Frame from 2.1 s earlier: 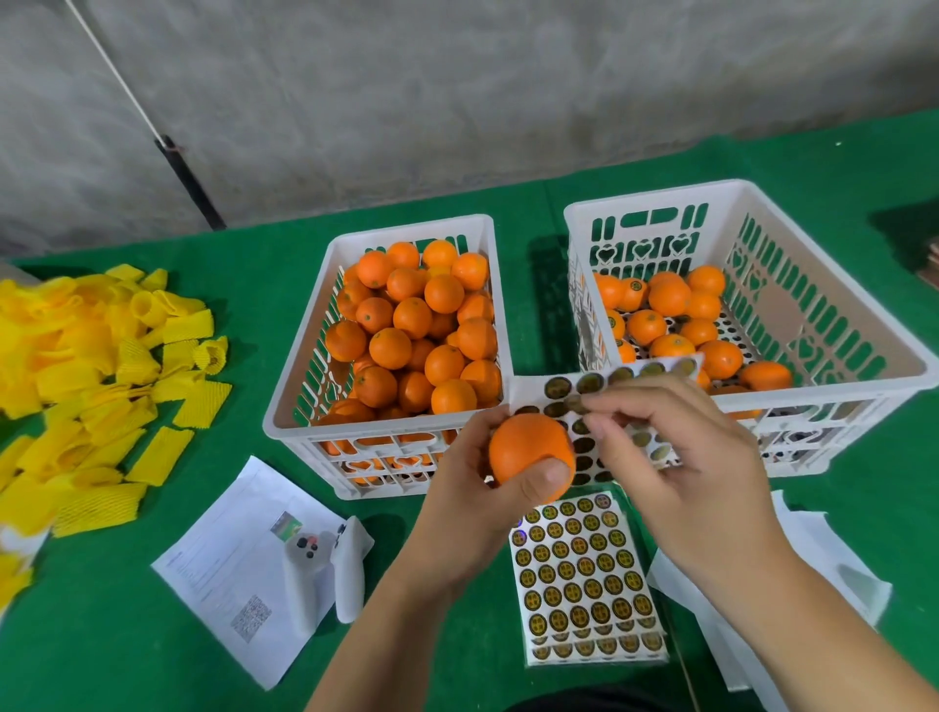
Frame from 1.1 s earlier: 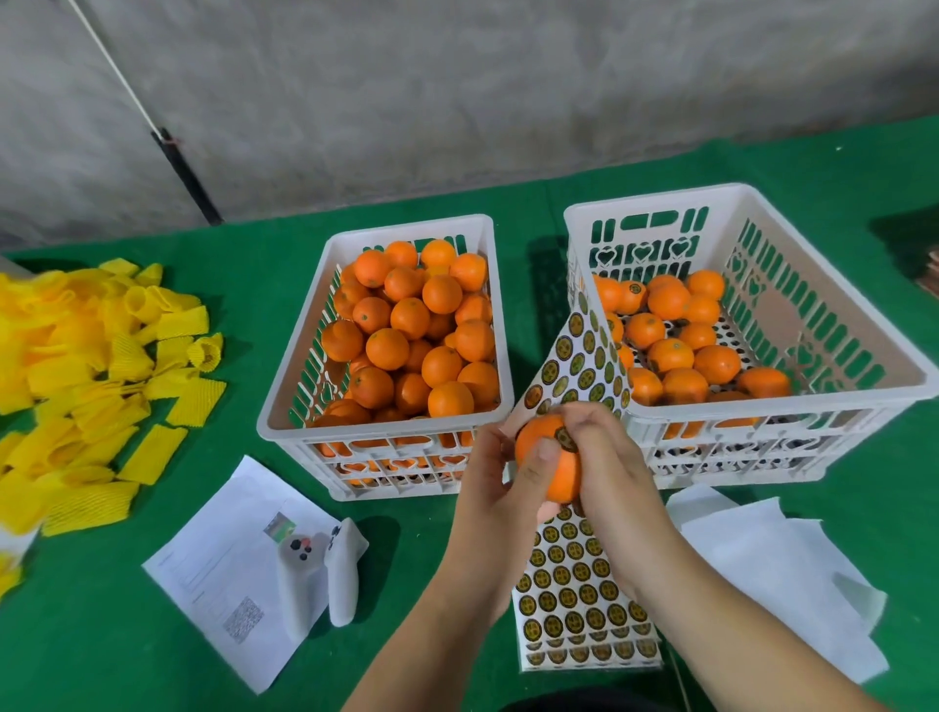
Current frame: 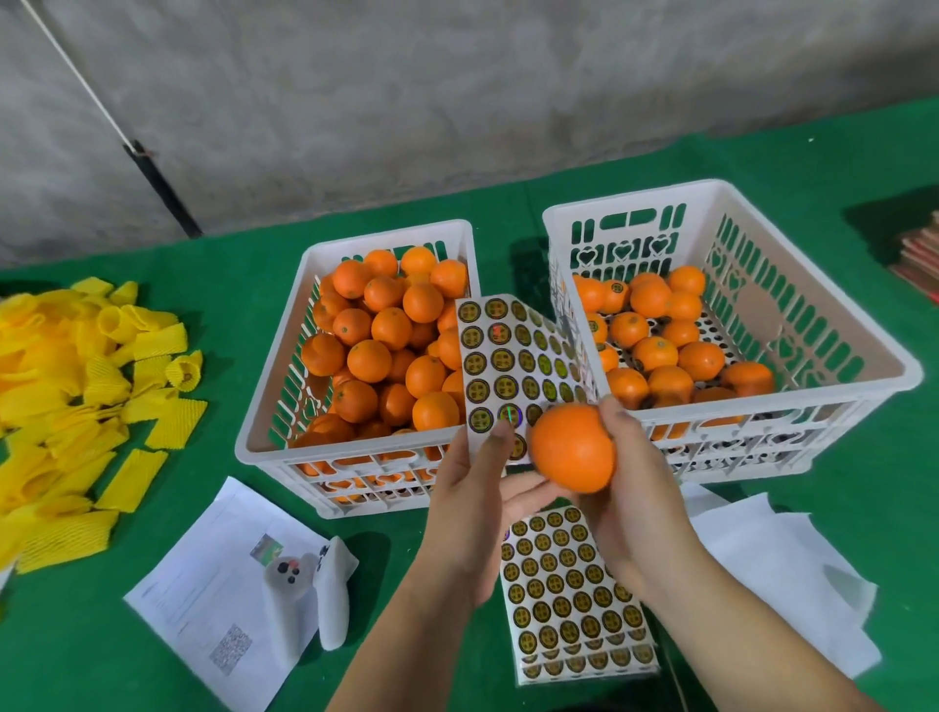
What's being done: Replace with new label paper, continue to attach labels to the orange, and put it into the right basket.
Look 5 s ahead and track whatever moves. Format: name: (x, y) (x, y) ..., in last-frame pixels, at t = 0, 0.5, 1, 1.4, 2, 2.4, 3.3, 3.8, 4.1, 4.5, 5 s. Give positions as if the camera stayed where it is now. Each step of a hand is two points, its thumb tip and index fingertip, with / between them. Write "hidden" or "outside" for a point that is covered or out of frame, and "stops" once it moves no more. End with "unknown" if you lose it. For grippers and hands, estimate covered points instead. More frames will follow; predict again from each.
sheet of round gold labels: (514, 374) (536, 362) (531, 380) (527, 361) (480, 314) (463, 266) (460, 183) (489, 227) (520, 221) (520, 196) (548, 217)
orange: (571, 448) (645, 343) hidden hidden hidden hidden hidden hidden hidden hidden hidden
orange: (423, 302) (423, 302) (423, 302) (423, 302) (421, 299) (428, 307) (408, 170) (401, 189) (433, 186) (442, 198) (448, 198)
left hand: (517, 425)/(499, 396) (519, 353)/(502, 375) (520, 359)/(505, 365) (506, 356)/(510, 368) (412, 287)/(420, 265) (418, 330)/(426, 276) (340, 73)/(374, 77) (381, 40)/(373, 93) (460, 17)/(411, 95) (497, 40)/(435, 94) (548, 79)/(460, 81)
right hand: (596, 400)/(570, 401) (620, 351)/(638, 326) (633, 335)/(627, 340) (524, 372)/(526, 305) (455, 267)/(456, 265) (436, 218)/(445, 227) (422, 66)/(409, 9) (466, 109)/(497, 22) (503, 101)/(522, 45) (539, 96)/(543, 8) (556, 107)/(546, 32)

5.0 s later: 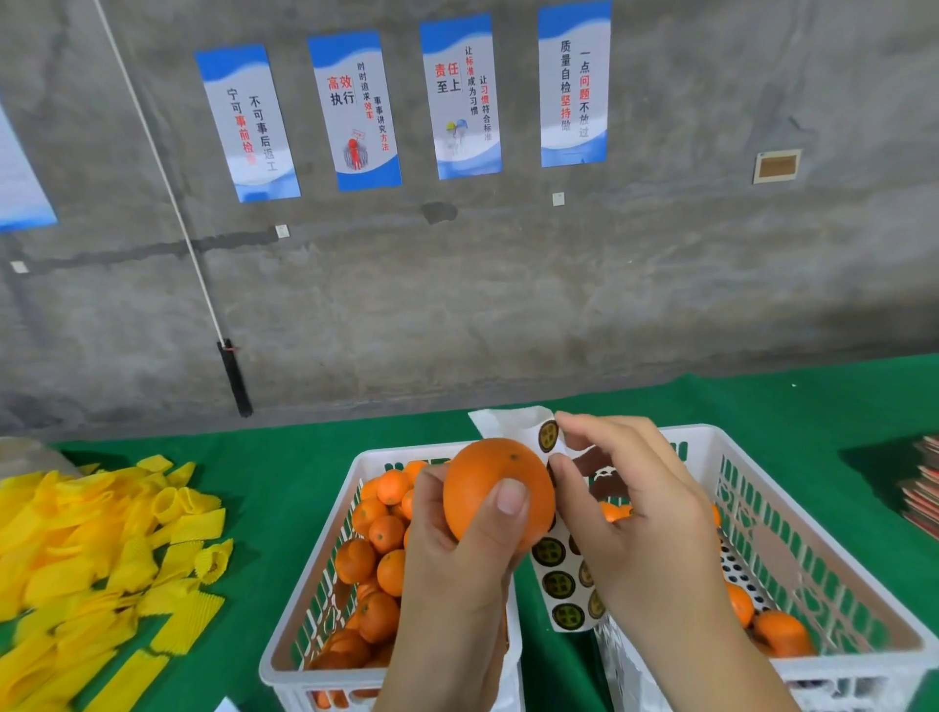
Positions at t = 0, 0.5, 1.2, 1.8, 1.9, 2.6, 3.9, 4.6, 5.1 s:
sheet of round gold labels: (560, 536) (565, 540) (539, 597) (525, 445) (530, 447) (531, 542) (538, 617) (529, 601) (529, 599)
orange: (499, 493) (504, 491) (509, 506) (523, 502) (529, 502) (608, 497) hidden hidden hidden
left hand: (556, 527)/(513, 451) (556, 525)/(513, 450) (625, 563)/(506, 469) (608, 562)/(527, 479) (599, 567)/(532, 482) (548, 549)/(499, 466) (520, 579)/(526, 568) (425, 611)/(416, 546) (400, 608)/(416, 549)
right hand: (564, 463)/(558, 419) (556, 453)/(561, 448) (525, 497)/(543, 523) (542, 476)/(508, 447) (555, 465)/(513, 453) (548, 462)/(513, 532) (552, 595)/(555, 555) (554, 600)/(577, 609) (550, 599)/(576, 608)

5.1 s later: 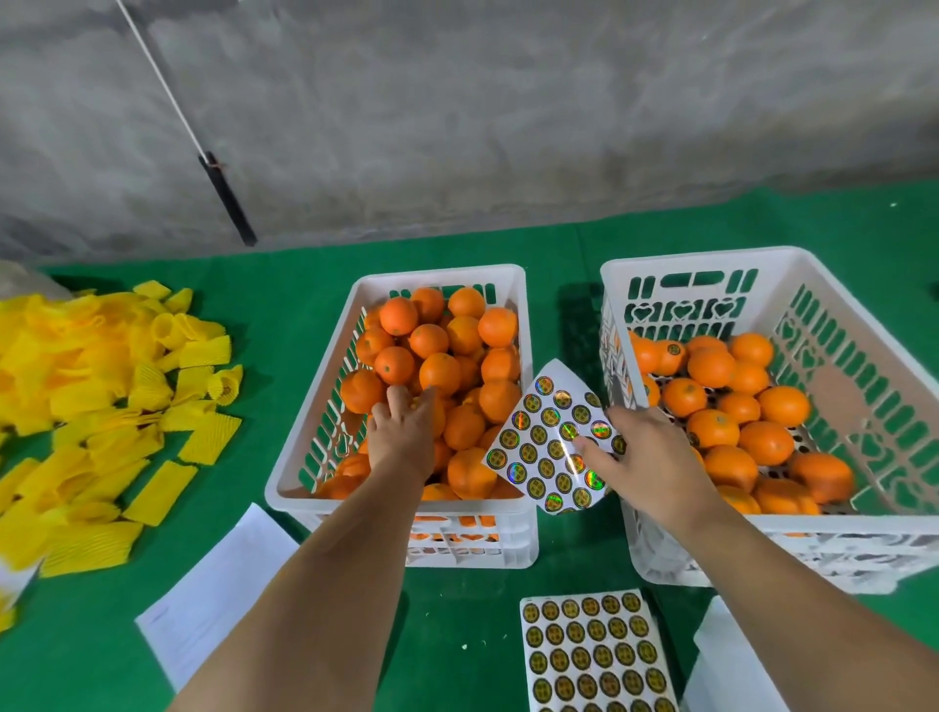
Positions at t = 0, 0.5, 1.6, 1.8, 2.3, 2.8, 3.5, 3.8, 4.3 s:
sheet of round gold labels: (555, 439) (550, 440) (631, 530) (613, 509) (661, 517) (620, 486) (648, 470) (644, 459) (622, 477)
orange: (418, 413) (456, 397) (586, 619) (587, 603) (586, 605) (555, 554) (594, 555) (608, 525) (751, 429)
left hand: (412, 437)/(427, 381) (467, 395)/(464, 377) (612, 658)/(555, 468) (627, 641)/(549, 457) (643, 620)/(564, 466) (599, 586)/(532, 438) (626, 597)/(560, 446) (647, 562)/(580, 442) (583, 437)/(585, 410)
right hand: (580, 440)/(608, 450) (580, 441)/(617, 455) (741, 451)/(749, 460) (686, 525)/(695, 502) outside/(591, 459) (649, 572)/(581, 441) (692, 440)/(597, 467) (698, 462)/(604, 453) (778, 399)/(731, 403)

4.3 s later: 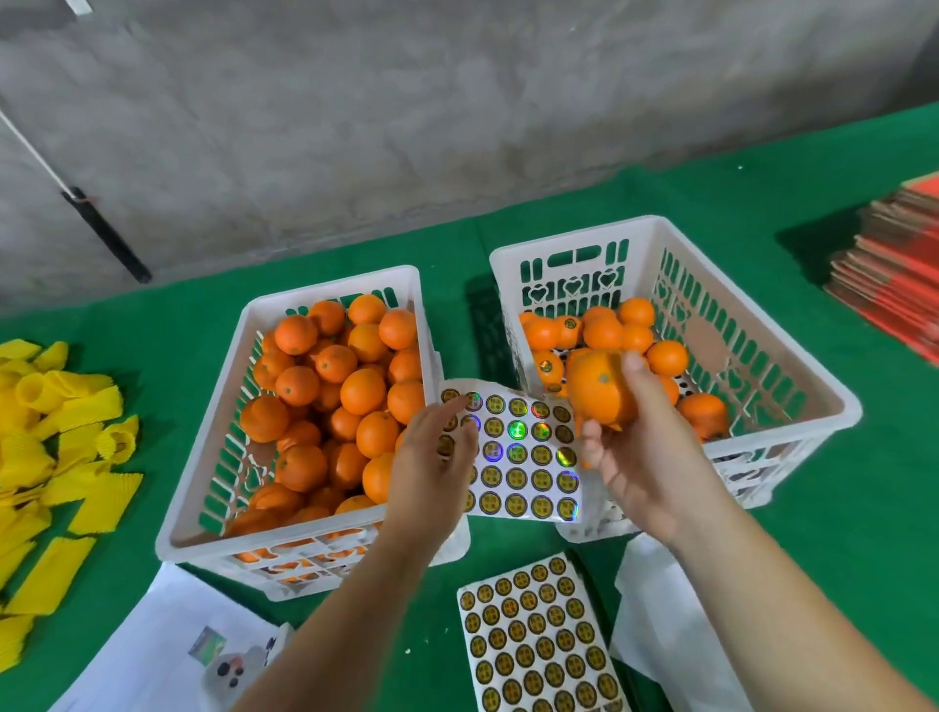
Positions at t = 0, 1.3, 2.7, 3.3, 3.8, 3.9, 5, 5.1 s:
sheet of round gold labels: (514, 452) (499, 442) (457, 424) (458, 416) (474, 478) (471, 483) (498, 511) (500, 511)
orange: (603, 386) (688, 368) stops
orange: hidden hidden hidden (418, 458) (410, 512) (409, 521) (451, 585) (449, 588)
left hand: (473, 422)/(472, 396) (445, 413)/(456, 407) (387, 371)/(347, 375) (442, 490)/(398, 441) (443, 554)/(378, 479) (444, 561)/(376, 485) (489, 660)/(426, 523) (490, 666)/(426, 527)
right hand: (617, 355)/(591, 365) (522, 354)/(513, 370) (485, 408)/(499, 410) (472, 438)/(475, 413) (508, 443)/(500, 411) (494, 464)/(496, 428) (548, 471)/(522, 416) (542, 462)/(530, 439)

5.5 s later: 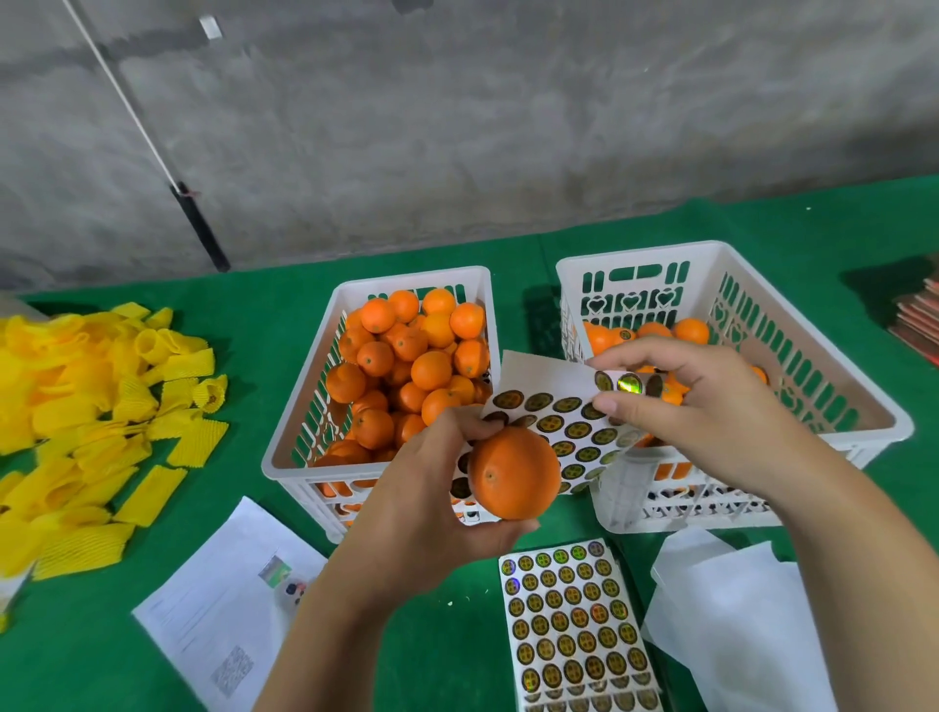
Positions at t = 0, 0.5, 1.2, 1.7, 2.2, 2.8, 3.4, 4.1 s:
sheet of round gold labels: (562, 418) (553, 408) (545, 380) (571, 359) (568, 368) (504, 393) (504, 385) (544, 405)
orange: (514, 473) (520, 456) (518, 434) (539, 436) (542, 435) (636, 392) hidden hidden
left hand: (539, 537)/(503, 442) (557, 506)/(494, 429) (553, 471)/(491, 411) (574, 475)/(510, 400) (574, 473)/(514, 403) (487, 391)/(481, 368) (508, 396)/(498, 371) (531, 425)/(531, 388)
right hand: (602, 402)/(589, 366) (586, 408)/(580, 394) (536, 451)/(527, 375) (563, 377)/(540, 382) (587, 387)/(545, 389) (599, 393)/(633, 359) (663, 351)/(670, 338) (550, 419)/(550, 398)

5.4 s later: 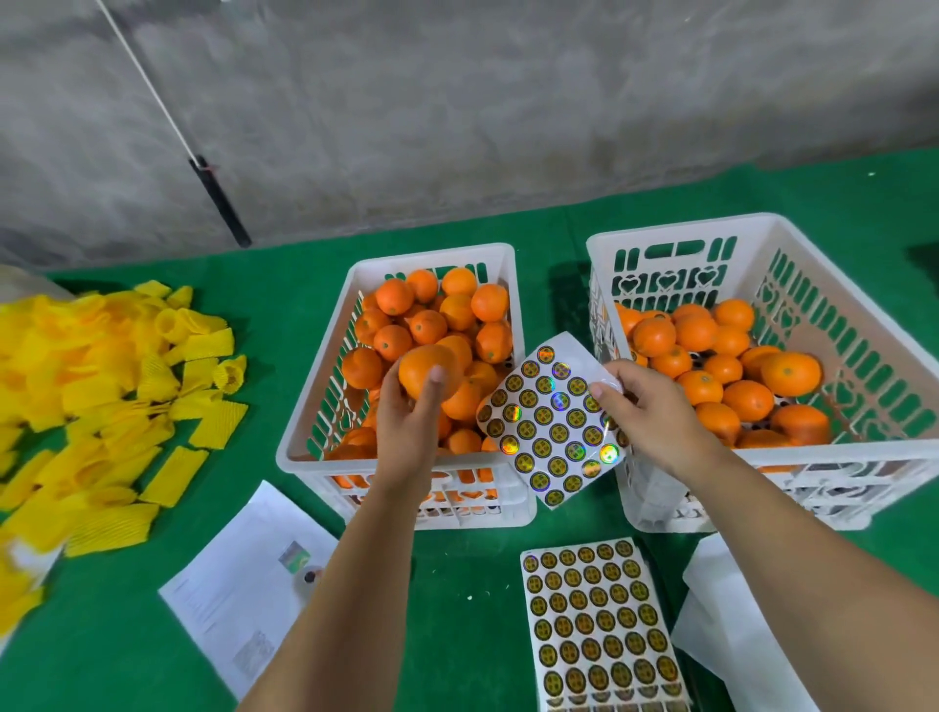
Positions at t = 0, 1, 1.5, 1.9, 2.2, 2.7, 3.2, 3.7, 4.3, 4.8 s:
sheet of round gold labels: (555, 420) (585, 507) (576, 352) (508, 268) (493, 274) (515, 259) (531, 269) (482, 332) (557, 413) (540, 453)
orange: (430, 373) (522, 508) (508, 427) (463, 360) (469, 395) (488, 373) (530, 369) (477, 396) (626, 406) (647, 397)
left hand: (444, 363)/(424, 350) (568, 547)/(518, 446) (590, 526)/(488, 316) (591, 445)/(449, 269) (605, 488)/(468, 296) (609, 440)/(483, 284) (653, 436)/(503, 274) (585, 479)/(463, 315) (544, 396)/(523, 362) (509, 409)/(525, 396)
right hand: (593, 389)/(584, 388) (598, 452)/(583, 417) (605, 273)/(575, 228) (648, 218)/(659, 206) (530, 366)/(511, 339) (452, 552)/(448, 308) (600, 239)/(566, 291) (507, 332)/(473, 327) (639, 368)/(624, 375) (628, 381)/(630, 373)

